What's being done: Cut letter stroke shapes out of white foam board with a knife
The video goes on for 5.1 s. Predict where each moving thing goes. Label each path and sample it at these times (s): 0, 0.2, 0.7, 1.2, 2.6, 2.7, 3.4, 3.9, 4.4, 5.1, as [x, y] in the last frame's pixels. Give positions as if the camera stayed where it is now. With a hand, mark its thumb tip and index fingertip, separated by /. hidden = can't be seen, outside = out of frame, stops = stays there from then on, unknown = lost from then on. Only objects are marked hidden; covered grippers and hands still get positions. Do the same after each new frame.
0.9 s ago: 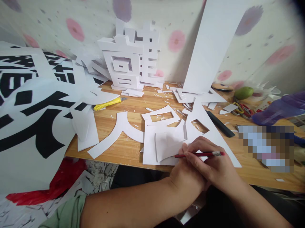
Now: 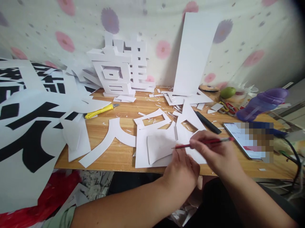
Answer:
red pencil: [203, 143] [228, 136] [196, 154] [204, 150] [194, 164] [196, 167] [211, 171] [260, 169] [281, 165] [226, 145]
U-shaped white foam stroke template: [161, 144] [161, 144] [161, 144] [161, 144] [161, 144] [161, 144] [161, 144] [168, 147] [158, 139] [150, 114]
left hand: [193, 173]/[196, 160] [183, 173]/[186, 157] [174, 147]/[179, 150] [168, 145]/[180, 150] [174, 150]/[180, 151] [173, 150]/[181, 151] [170, 151]/[181, 152] [175, 156]/[182, 151] [155, 141]/[157, 137] [142, 113]/[141, 110]
right hand: [190, 140]/[192, 145] [222, 130]/[224, 135] [187, 153]/[189, 157] [195, 148]/[196, 152] [183, 158]/[188, 166] [185, 161]/[190, 170] [197, 166]/[198, 172] [240, 161]/[238, 168] [259, 155]/[250, 151] [233, 150]/[219, 141]

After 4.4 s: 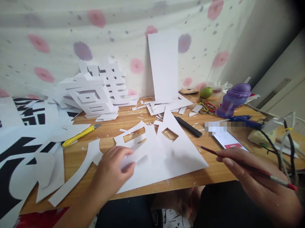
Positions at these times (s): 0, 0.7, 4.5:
red pencil: [245, 167] [209, 149] [201, 143]
large white foam board with a square hole: [160, 158] [160, 158] outside
U-shaped white foam stroke template: [135, 157] [131, 130] [102, 126]
left hand: [130, 161]/[132, 156] [119, 131]/[120, 129] outside
right hand: [224, 160]/[217, 156] [215, 153]/[201, 145] [138, 144]/[134, 141]

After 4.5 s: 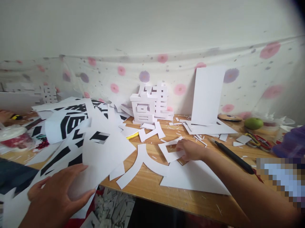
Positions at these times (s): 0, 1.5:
rectangular white foam frame: [173, 149] [161, 155]
forked white foam stroke: [142, 157] [146, 149]
left hand: [86, 185]/[84, 167] [88, 185]/[93, 168]
right hand: [180, 156]/[177, 153] [168, 161]/[166, 154]

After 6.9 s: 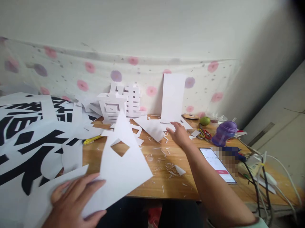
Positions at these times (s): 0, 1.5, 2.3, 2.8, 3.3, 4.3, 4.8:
red pencil: hidden [198, 224] [191, 165] [188, 141] stops
black utility knife: hidden outside [194, 134] [187, 167] [192, 169] [180, 175] [179, 175]
large white foam board with a square hole: [107, 177] [149, 174] [149, 170] [149, 172] [150, 173] [151, 177] [152, 176]
left hand: [99, 204]/[108, 186] [151, 186]/[153, 175] stops
right hand: [168, 132]/[171, 126] outside [187, 143]/[188, 139] [191, 168]/[185, 156] [190, 173]/[196, 162] [168, 166]/[170, 159] [167, 167]/[169, 160]

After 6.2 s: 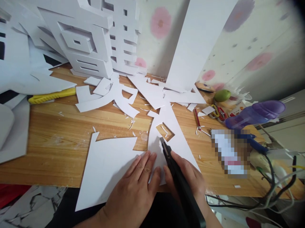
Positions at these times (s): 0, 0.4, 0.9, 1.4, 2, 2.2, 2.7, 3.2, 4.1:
black utility knife: [182, 184] [183, 189] [185, 197] [187, 207] [195, 225] outside outside outside outside
left hand: [156, 181]/[160, 168] [155, 181]/[158, 168] [154, 182]/[157, 170] [153, 181]/[156, 171] [152, 179]/[157, 170] [151, 178]/[157, 169] [147, 178]/[157, 170] [146, 180]/[156, 171] [149, 184]/[157, 170]
right hand: [169, 168]/[172, 155] [170, 174]/[172, 160] [174, 182]/[175, 167] [176, 193]/[177, 177] [184, 208]/[181, 189] [186, 214]/[184, 196] [192, 227]/[190, 210] outside/[197, 223] outside/[200, 227]

